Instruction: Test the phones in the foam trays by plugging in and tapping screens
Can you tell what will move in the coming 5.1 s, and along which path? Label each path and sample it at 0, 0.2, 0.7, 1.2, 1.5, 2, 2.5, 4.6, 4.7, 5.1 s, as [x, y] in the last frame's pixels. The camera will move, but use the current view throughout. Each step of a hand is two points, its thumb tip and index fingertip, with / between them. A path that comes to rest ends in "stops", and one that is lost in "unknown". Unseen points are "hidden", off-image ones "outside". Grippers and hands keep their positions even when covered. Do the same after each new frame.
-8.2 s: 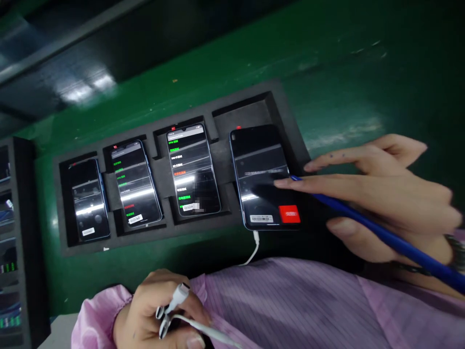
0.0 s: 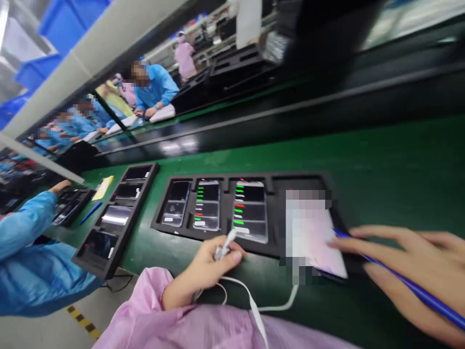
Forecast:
black foam tray of phones: [236, 213] [236, 213] [236, 213] [236, 213] [236, 213] [221, 221] [236, 231] hidden hidden hidden
black foam tray of phones: [120, 215] [120, 215] [120, 215] [120, 215] [120, 215] [120, 215] [120, 215] [107, 221] [107, 218] [113, 219]
blue pen: [403, 282] outside [439, 328] [371, 288] [365, 268] [388, 282] [275, 283] hidden hidden hidden
white wired earphones: [224, 260] [224, 260] [282, 280] [300, 282] [300, 344] [146, 250] [163, 268] [108, 297] [106, 290] [116, 288]
smartphone with white label: [314, 236] [314, 236] [326, 242] [316, 240] [291, 225] [291, 225] [291, 225] hidden hidden hidden
left hand: [246, 255]/[242, 262] [251, 255]/[239, 257] [291, 272]/[277, 273] [295, 277]/[289, 282] outside [144, 231]/[148, 239] [166, 243]/[171, 264] [88, 271]/[100, 284] [94, 264]/[101, 283] [120, 262]/[109, 286]
right hand: [361, 260]/[329, 248] [371, 255]/[332, 247] [338, 272]/[321, 260] [310, 272]/[300, 241] [318, 251]/[317, 222] [345, 245]/[332, 220] [251, 265]/[252, 270] unknown

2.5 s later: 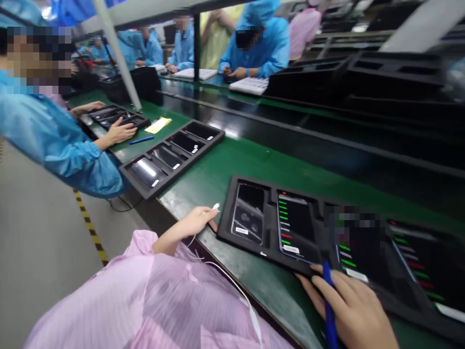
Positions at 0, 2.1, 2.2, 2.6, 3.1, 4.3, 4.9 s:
black foam tray of phones: [174, 154] [173, 155] [176, 152] [182, 156] [219, 179] [299, 248] [299, 248]
blue pen: [329, 305] hidden hidden hidden [409, 261] outside outside
white wired earphones: [205, 223] [141, 213] [142, 207] [154, 211] [155, 228] [155, 190] [207, 199]
left hand: [220, 206]/[212, 225] [135, 184]/[137, 199] [141, 183]/[139, 200] [163, 195]/[150, 206] [168, 222]/[151, 230] [172, 190]/[166, 191] [219, 200]/[213, 199]

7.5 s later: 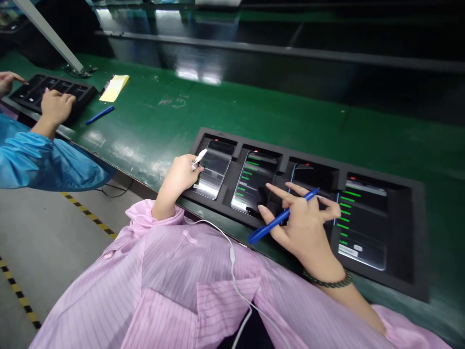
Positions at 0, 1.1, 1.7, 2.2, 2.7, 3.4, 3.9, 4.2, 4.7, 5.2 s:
blue pen: [284, 215] [267, 198] [269, 196] [250, 175] [250, 169] [260, 166] [274, 216] [276, 192] [270, 192] [275, 204]
white wired earphones: [198, 162] [217, 161] [217, 160] [214, 166] [204, 157] [154, 196] [177, 182] [183, 159] [182, 162] [177, 168]
left hand: [200, 170]/[201, 166] [229, 166]/[213, 160] [230, 167]/[211, 162] [226, 178]/[209, 173] [214, 174]/[200, 168] [169, 191]/[155, 205] [189, 178]/[189, 187] [196, 157]/[199, 157] [195, 159]/[199, 158] [192, 165]/[196, 168]
right hand: [264, 206]/[269, 193] [256, 192]/[266, 191] [256, 191]/[267, 186] [230, 183]/[254, 172] [230, 181]/[253, 162] [221, 174]/[257, 156] [254, 210]/[262, 199] [257, 193]/[265, 183] [259, 187]/[266, 181] [262, 198]/[269, 197]

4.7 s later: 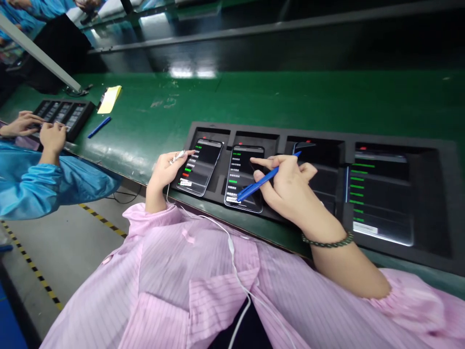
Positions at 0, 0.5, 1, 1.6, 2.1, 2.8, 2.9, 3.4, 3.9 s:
blue pen: [268, 176] [274, 188] [280, 194] [279, 199] [275, 197] [283, 194] [280, 191] [222, 140] [216, 146]
white wired earphones: [177, 160] [171, 167] [158, 179] [171, 180] [164, 184] [158, 190] [162, 197] [179, 201] [182, 199]
left hand: [188, 155]/[194, 154] [185, 161]/[191, 164] [168, 171]/[169, 186] [181, 174]/[187, 181] [175, 178]/[167, 195] [163, 189]/[165, 199] [169, 192]/[168, 206] [183, 195]/[180, 213] [189, 190]/[184, 210]
right hand: [256, 173]/[263, 166] [260, 183]/[267, 182] [263, 187]/[273, 188] [262, 190]/[274, 192] [257, 192]/[266, 190] [262, 188]/[277, 188] [260, 185]/[273, 183] [208, 144]/[219, 138] [202, 148]/[211, 141]

